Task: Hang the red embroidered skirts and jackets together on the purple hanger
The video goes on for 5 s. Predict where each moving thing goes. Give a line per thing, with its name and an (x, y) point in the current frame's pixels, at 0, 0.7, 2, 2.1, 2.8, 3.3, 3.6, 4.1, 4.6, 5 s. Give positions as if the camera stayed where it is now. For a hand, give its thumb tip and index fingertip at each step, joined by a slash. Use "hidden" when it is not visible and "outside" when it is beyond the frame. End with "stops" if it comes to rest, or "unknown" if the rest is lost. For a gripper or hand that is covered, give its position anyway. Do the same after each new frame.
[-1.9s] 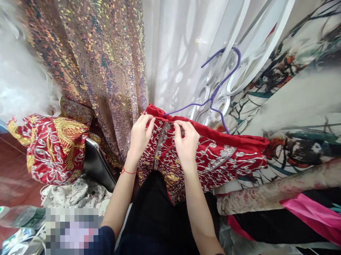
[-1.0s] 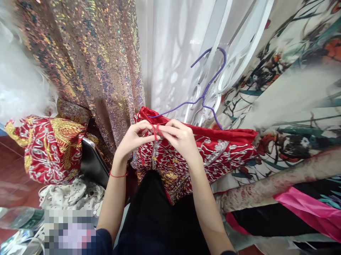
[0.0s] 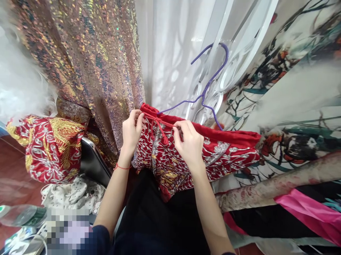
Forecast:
red embroidered skirt: (205, 156) (182, 152) (183, 142) (183, 143) (184, 142) (175, 157) stops
red and gold embroidered jacket: (49, 147) (49, 147) (49, 147) (49, 147) (49, 147) (49, 147) (49, 147) (45, 151) (41, 157) (63, 157)
left hand: (143, 115)/(143, 116) (139, 117)/(139, 117) (139, 109)/(141, 113) (139, 109)/(141, 113) (136, 111)/(139, 113) (122, 151)/(126, 148) (81, 181)/(76, 197) (40, 199)/(16, 191) outside outside/(8, 192)
right hand: (177, 127)/(173, 127) (185, 141)/(180, 139) (247, 126)/(243, 127) (247, 125)/(243, 126) (247, 129)/(242, 131) (170, 136)/(161, 131) (91, 159)/(78, 153) (30, 162)/(39, 162) (33, 157)/(46, 148) (32, 177)/(23, 165)

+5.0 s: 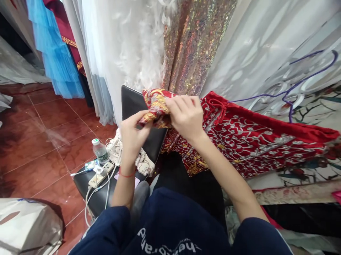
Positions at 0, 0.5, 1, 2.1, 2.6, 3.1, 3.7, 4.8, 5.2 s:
red and gold embroidered jacket: (159, 110) (205, 150) (203, 162) (174, 116) (185, 133) (204, 133) (207, 129) (216, 129) (210, 132)
left hand: (149, 120)/(151, 114) (186, 143)/(178, 146) (211, 152)/(199, 155) (200, 74)/(196, 86) (211, 117)/(204, 120) (246, 103)/(232, 110) (261, 91)/(245, 97) (289, 97)/(280, 99) (284, 99)/(271, 98)
right hand: (170, 108)/(162, 101) (244, 115)/(245, 114) (230, 153)/(241, 145) (200, 61)/(194, 63) (220, 86)/(215, 90) (274, 70)/(257, 85) (312, 98)/(301, 102) (287, 97)/(280, 110) (296, 111)/(293, 116)

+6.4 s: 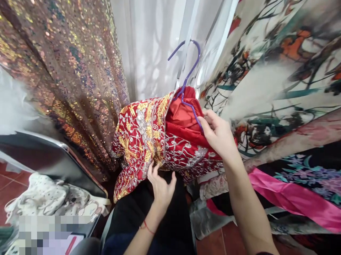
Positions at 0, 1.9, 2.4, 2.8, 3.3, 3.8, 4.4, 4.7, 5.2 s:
red and gold embroidered jacket: (143, 138) (111, 150) (163, 107) (175, 120) (164, 124) (164, 129) (172, 142) (173, 146) (178, 145)
left hand: (171, 172)/(158, 165) (116, 107)/(113, 115) (109, 92)/(110, 103) (144, 131)/(136, 132) (211, 150)/(201, 158) (191, 163)/(191, 152) (176, 166)/(177, 169) (181, 169)/(185, 169) (171, 153)/(172, 157)
right hand: (198, 119)/(199, 123) (224, 120)/(228, 131) (284, 121)/(273, 124) (268, 149)/(267, 166) (240, 163)/(232, 169) (207, 169)/(203, 169) (228, 158)/(229, 153) (230, 131)/(211, 128) (230, 133)/(230, 140)

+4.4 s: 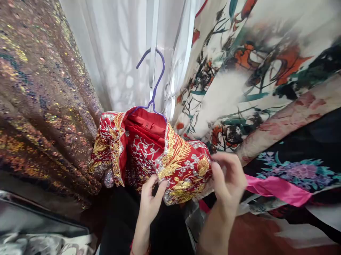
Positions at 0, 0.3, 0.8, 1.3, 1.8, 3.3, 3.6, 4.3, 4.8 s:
red and gold embroidered jacket: (157, 156) (159, 159) (164, 159) (154, 157) (162, 155) (152, 154) (148, 153) (138, 151) (153, 150)
left hand: (166, 181)/(167, 183) (171, 183)/(175, 181) (158, 168)/(160, 171) (151, 173)/(149, 175) (153, 179)/(152, 180) (139, 180)/(139, 179) unknown
right hand: (214, 165)/(213, 159) (210, 136)/(192, 134) (211, 140)/(212, 146) (199, 170)/(214, 159) (232, 179)/(231, 181) (197, 155)/(202, 147) (137, 169)/(144, 163) (147, 142)/(146, 136) (161, 135)/(168, 127)

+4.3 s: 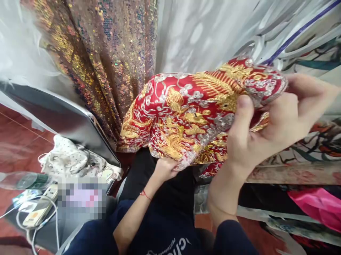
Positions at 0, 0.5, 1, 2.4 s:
red and gold embroidered jacket: (186, 117) (197, 122) (208, 129) (209, 127)
left hand: (178, 168)/(173, 170) (179, 159)/(177, 156) (199, 80)/(187, 82) (188, 90)/(167, 101)
right hand: (245, 102)/(243, 93) (227, 107)/(240, 99) (234, 121)/(241, 116) (252, 98)/(247, 113)

